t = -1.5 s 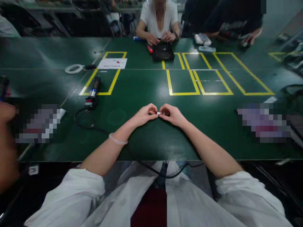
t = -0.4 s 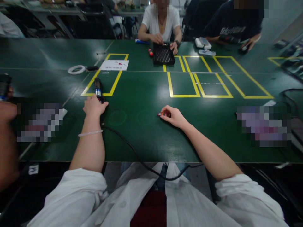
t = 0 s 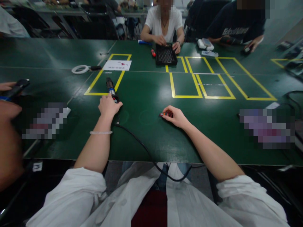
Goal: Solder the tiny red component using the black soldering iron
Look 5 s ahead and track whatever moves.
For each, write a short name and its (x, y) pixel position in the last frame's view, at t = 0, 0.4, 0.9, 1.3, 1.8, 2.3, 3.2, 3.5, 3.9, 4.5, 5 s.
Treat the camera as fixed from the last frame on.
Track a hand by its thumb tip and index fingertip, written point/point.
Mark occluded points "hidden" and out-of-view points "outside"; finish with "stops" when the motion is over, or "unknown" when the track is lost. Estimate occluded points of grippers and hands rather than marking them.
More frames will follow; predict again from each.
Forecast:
black corded soldering iron with blue label: (112, 93) (143, 95) (161, 101) (161, 101) (161, 101) (161, 100) (118, 94) (94, 93) (87, 92) stops
tiny red component: (161, 115) (162, 114) (162, 114) (161, 113) (160, 113) (160, 112) (117, 103) (94, 102) (111, 103) (144, 107) (159, 115)
left hand: (122, 103)/(113, 97) (147, 110)/(144, 98) (159, 118)/(160, 104) (159, 118)/(160, 104) (160, 118)/(160, 104) (161, 115)/(159, 103) (121, 103)/(114, 94) (100, 102)/(91, 95) (92, 103)/(82, 99) (146, 102)/(147, 102) (161, 111)/(162, 107)

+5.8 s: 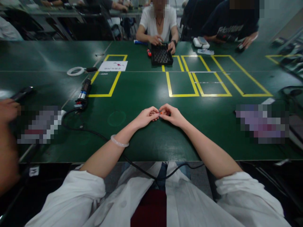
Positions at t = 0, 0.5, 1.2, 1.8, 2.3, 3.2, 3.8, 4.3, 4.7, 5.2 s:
left hand: (160, 115)/(159, 115) (160, 115)/(159, 114) (159, 117)/(157, 113) (159, 116)/(158, 113) (160, 116)/(159, 113) (159, 116)/(159, 113) (159, 115)/(159, 113) (156, 113)/(157, 111) (118, 97)/(112, 88) (91, 104)/(81, 98)

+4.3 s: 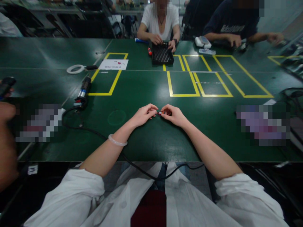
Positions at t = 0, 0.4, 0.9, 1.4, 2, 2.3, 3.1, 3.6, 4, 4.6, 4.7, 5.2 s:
black corded soldering iron with blue label: (83, 92) (83, 92) (83, 92) (115, 94) (158, 99) (158, 99) (159, 99) (159, 98) (140, 97) (94, 91) stops
tiny red component: (160, 113) (160, 113) (160, 113) (160, 113) (162, 111) (160, 111) (158, 111) (158, 110) (137, 108) hidden hidden hidden
left hand: (157, 112)/(157, 111) (118, 96)/(112, 86) (91, 102)/(80, 97) (121, 107)/(114, 101) (160, 115)/(157, 103) (162, 114)/(158, 103) (161, 114)/(157, 101) (160, 112)/(156, 100) (141, 109)/(136, 98) (100, 100)/(91, 93) (98, 100)/(88, 94) (96, 102)/(88, 99)

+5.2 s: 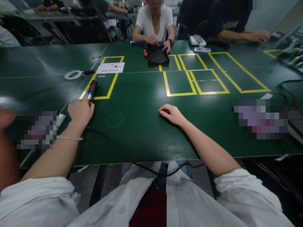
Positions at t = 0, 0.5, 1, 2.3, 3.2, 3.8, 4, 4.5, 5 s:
tiny red component: hidden (117, 101) (152, 110) (156, 114) stops
left hand: (95, 105)/(87, 103) (115, 99)/(115, 99) (154, 110)/(155, 106) (156, 117)/(156, 113) (157, 116)/(158, 113) (157, 115)/(156, 113) (157, 115)/(156, 114) (154, 112)/(155, 112) (143, 105)/(144, 104)

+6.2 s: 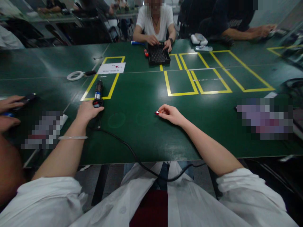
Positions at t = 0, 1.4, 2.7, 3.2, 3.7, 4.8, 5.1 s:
black corded soldering iron with blue label: (98, 95) (159, 100) (122, 96) (91, 93) stops
tiny red component: (157, 113) (160, 111) hidden hidden (117, 95) (159, 112) (159, 112)
left hand: (105, 108)/(98, 106) (158, 117)/(155, 105) (125, 106)/(118, 97) (95, 101)/(86, 98) (116, 91)/(116, 91) (158, 109)/(158, 111) (160, 114)/(159, 111)
right hand: (159, 115)/(159, 113) (161, 113)/(162, 111) (163, 110)/(162, 111) (163, 111)/(162, 112) (162, 111)/(161, 113) (160, 114)/(160, 111) (160, 114)/(161, 111)

